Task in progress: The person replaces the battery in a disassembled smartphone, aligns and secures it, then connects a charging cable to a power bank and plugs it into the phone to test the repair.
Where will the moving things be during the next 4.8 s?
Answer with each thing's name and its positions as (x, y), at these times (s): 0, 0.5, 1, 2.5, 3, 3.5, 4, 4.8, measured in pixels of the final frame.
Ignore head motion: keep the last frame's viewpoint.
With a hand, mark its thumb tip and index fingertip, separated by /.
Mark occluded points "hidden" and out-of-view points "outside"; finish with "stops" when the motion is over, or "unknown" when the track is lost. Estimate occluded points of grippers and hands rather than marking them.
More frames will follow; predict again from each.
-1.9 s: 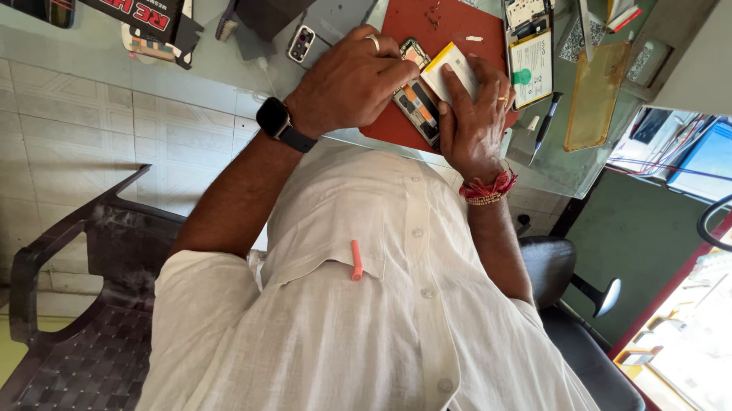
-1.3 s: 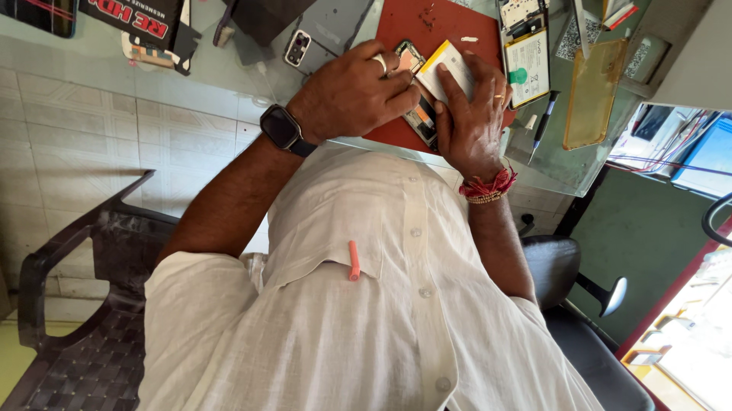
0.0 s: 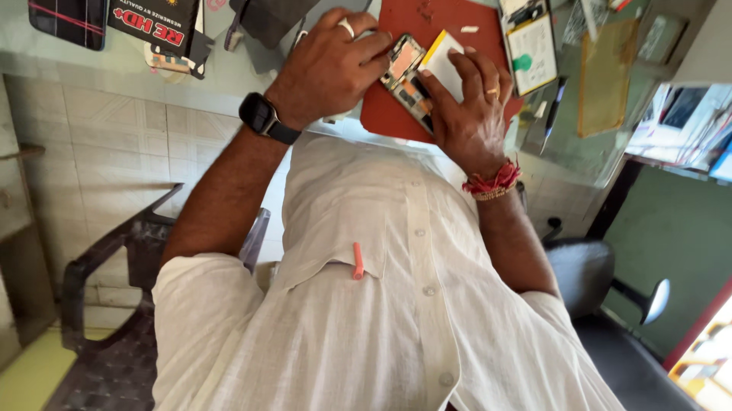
opened smartphone with exposed circuit board: (416, 88) (469, 82) (492, 78) (474, 78) (462, 80) (460, 81) (464, 77) (455, 90)
white battery with orange pull tab: (448, 64) (499, 59) (521, 51) (508, 46) (493, 49) (493, 51) (497, 47) (481, 40)
left hand: (375, 66)/(382, 56) (398, 88)/(406, 72) (440, 66)/(465, 53) (434, 80)/(464, 55) (430, 75)/(441, 63) (438, 65)/(438, 60) (440, 65)/(437, 56) (434, 73)/(433, 64)
right hand: (436, 97)/(424, 72) (462, 93)/(462, 74) (485, 105)/(491, 99) (501, 77)/(514, 74) (482, 77)/(510, 32) (481, 75)/(497, 53) (488, 76)/(498, 73) (464, 63)/(460, 62)

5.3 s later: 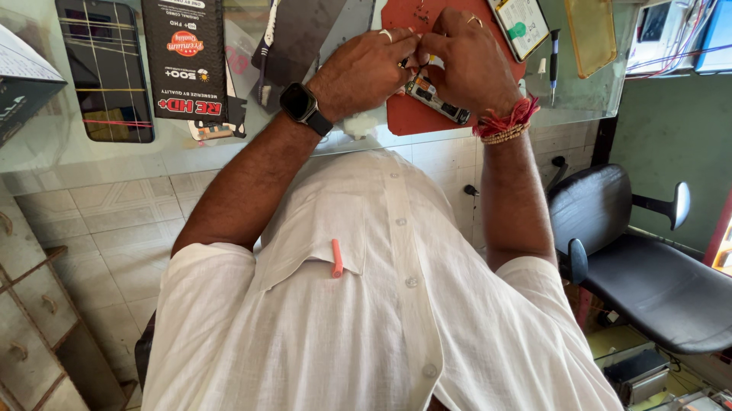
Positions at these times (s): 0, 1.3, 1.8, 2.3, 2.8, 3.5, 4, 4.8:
opened smartphone with exposed circuit board: (428, 91) (413, 103) (416, 100) (411, 93) (426, 68) stops
white battery with orange pull tab: hidden hidden hidden (449, 38) (431, 87) (433, 102) (427, 100) (408, 95)
left hand: (405, 76)/(395, 76) (379, 103)/(386, 91) (378, 102)/(387, 86) (380, 95)/(386, 82) (421, 80)/(424, 68) (424, 96)/(427, 83) (420, 90)/(420, 76) (399, 83)/(400, 72)
right hand: (426, 67)/(424, 56) (405, 81)/(403, 75) (404, 72)/(400, 59) (471, 40)/(465, 31) (467, 56)/(452, 54) (455, 64)/(450, 59) (478, 47)/(469, 44) (524, 4)/(531, 6)

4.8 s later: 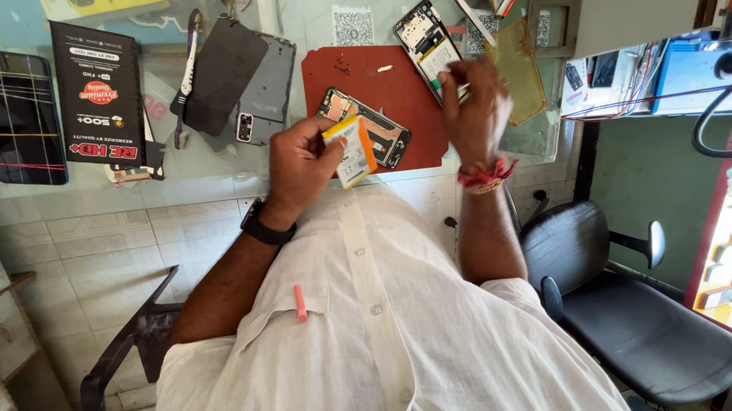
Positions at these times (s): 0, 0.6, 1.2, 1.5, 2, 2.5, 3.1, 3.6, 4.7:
white battery with green sticker: (439, 64) (441, 71) (456, 100) (392, 136) (384, 141) (381, 146) (403, 133) (381, 134) (374, 155)
left hand: (341, 140)/(341, 132) (339, 139)/(337, 130) (329, 130)/(324, 137) (333, 131)/(321, 140) (339, 136)/(327, 143) (341, 142)/(333, 148) (329, 132)/(324, 139) (332, 135)/(321, 138) (329, 133)/(316, 138)
right hand: (443, 68)/(450, 69) (441, 83)/(448, 89) (503, 88)/(490, 94) (417, 129)/(418, 105) (395, 138)/(399, 124) (392, 143)/(397, 130) (411, 137)/(427, 129) (389, 146)/(399, 140) (368, 187)/(370, 140)

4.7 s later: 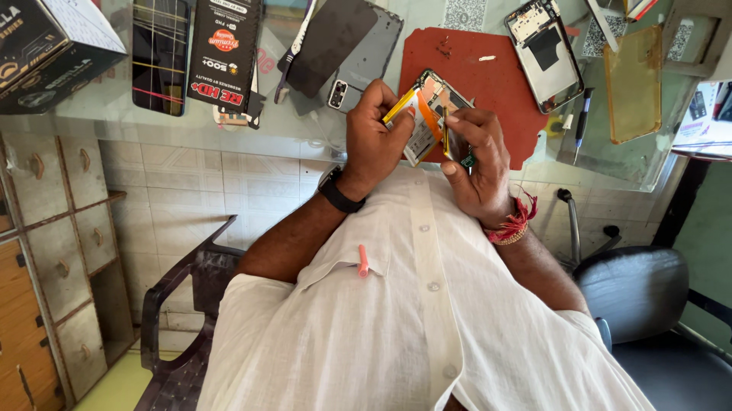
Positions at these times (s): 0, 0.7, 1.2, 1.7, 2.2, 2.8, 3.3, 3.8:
white battery with green sticker: (453, 135) (453, 130) (456, 127) (461, 127) (459, 126) (471, 118) (539, 67) (537, 69)
right hand: (442, 164)/(453, 120) (458, 157)/(462, 106) (458, 160)/(472, 101) (465, 157)/(477, 96) (462, 155)/(475, 94) (467, 147)/(501, 85) (516, 82)/(563, 36) (514, 73)/(544, 53)

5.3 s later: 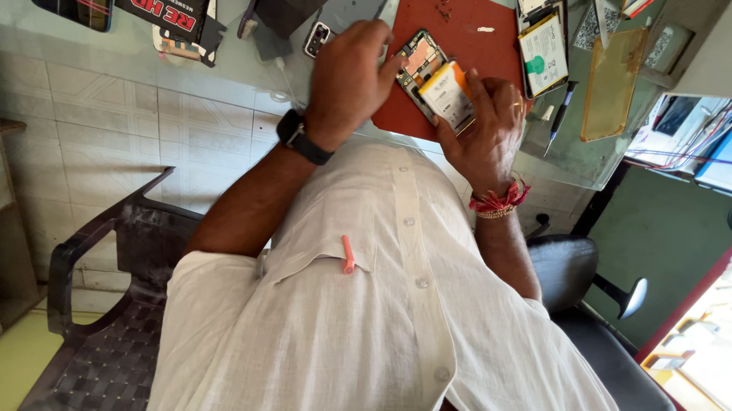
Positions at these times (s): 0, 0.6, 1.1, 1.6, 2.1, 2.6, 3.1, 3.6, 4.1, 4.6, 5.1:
opened smartphone with exposed circuit board: (436, 82) (441, 81) (435, 80) (438, 84) (436, 67) (438, 61) (436, 67) (432, 70) (435, 73) stops
white battery with orange pull tab: (447, 95) (443, 91) (440, 92) (443, 94) (438, 83) (438, 82) (433, 86) (428, 89) stops
left hand: (403, 60)/(388, 42) (409, 63)/(399, 52) (407, 70)/(396, 50) (408, 71)/(397, 51) (430, 64)/(436, 21) (437, 52)/(465, 31) (433, 63)/(459, 43) (430, 66)/(452, 49) (437, 68)/(450, 46) (438, 71)/(451, 50) (435, 70)/(445, 53)
right hand: (438, 119)/(472, 72) (433, 115)/(455, 86) (430, 118)/(467, 76) (436, 114)/(468, 84) (454, 90)/(457, 75) (476, 66)/(496, 42) (459, 71)/(477, 46) (456, 73)/(464, 51) (457, 77)/(472, 52) (453, 86)/(465, 61) (452, 85)/(461, 61)

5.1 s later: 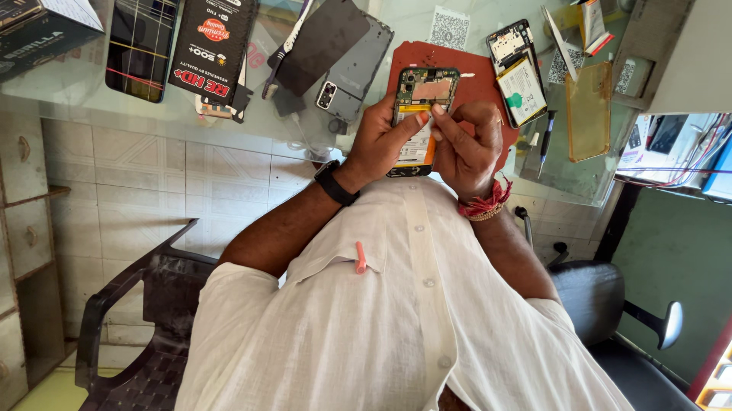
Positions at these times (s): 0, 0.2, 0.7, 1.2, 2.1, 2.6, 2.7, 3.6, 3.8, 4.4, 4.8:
opened smartphone with exposed circuit board: (420, 121) (415, 118) (411, 116) (402, 92) (408, 81) (414, 80) (415, 81) (426, 96) stops
white battery with orange pull tab: (415, 135) (413, 133) (411, 130) (406, 108) (438, 91) (421, 97) (421, 100) (430, 114) (427, 116) stops
left hand: (421, 116)/(429, 103) (417, 112)/(425, 98) (407, 102)/(422, 90) (373, 71)/(422, 56) (381, 73)/(423, 30) (380, 75)/(431, 34) (382, 77)/(434, 32) (396, 100)/(453, 47) (393, 103)/(452, 49) (388, 105)/(451, 59) (387, 101)/(447, 57)
right hand: (435, 127)/(438, 107) (435, 124)/(447, 103) (442, 120)/(453, 110) (400, 150)/(426, 112) (449, 115)/(455, 80) (420, 125)/(442, 75) (418, 127)/(446, 76) (418, 137)/(438, 83) stops

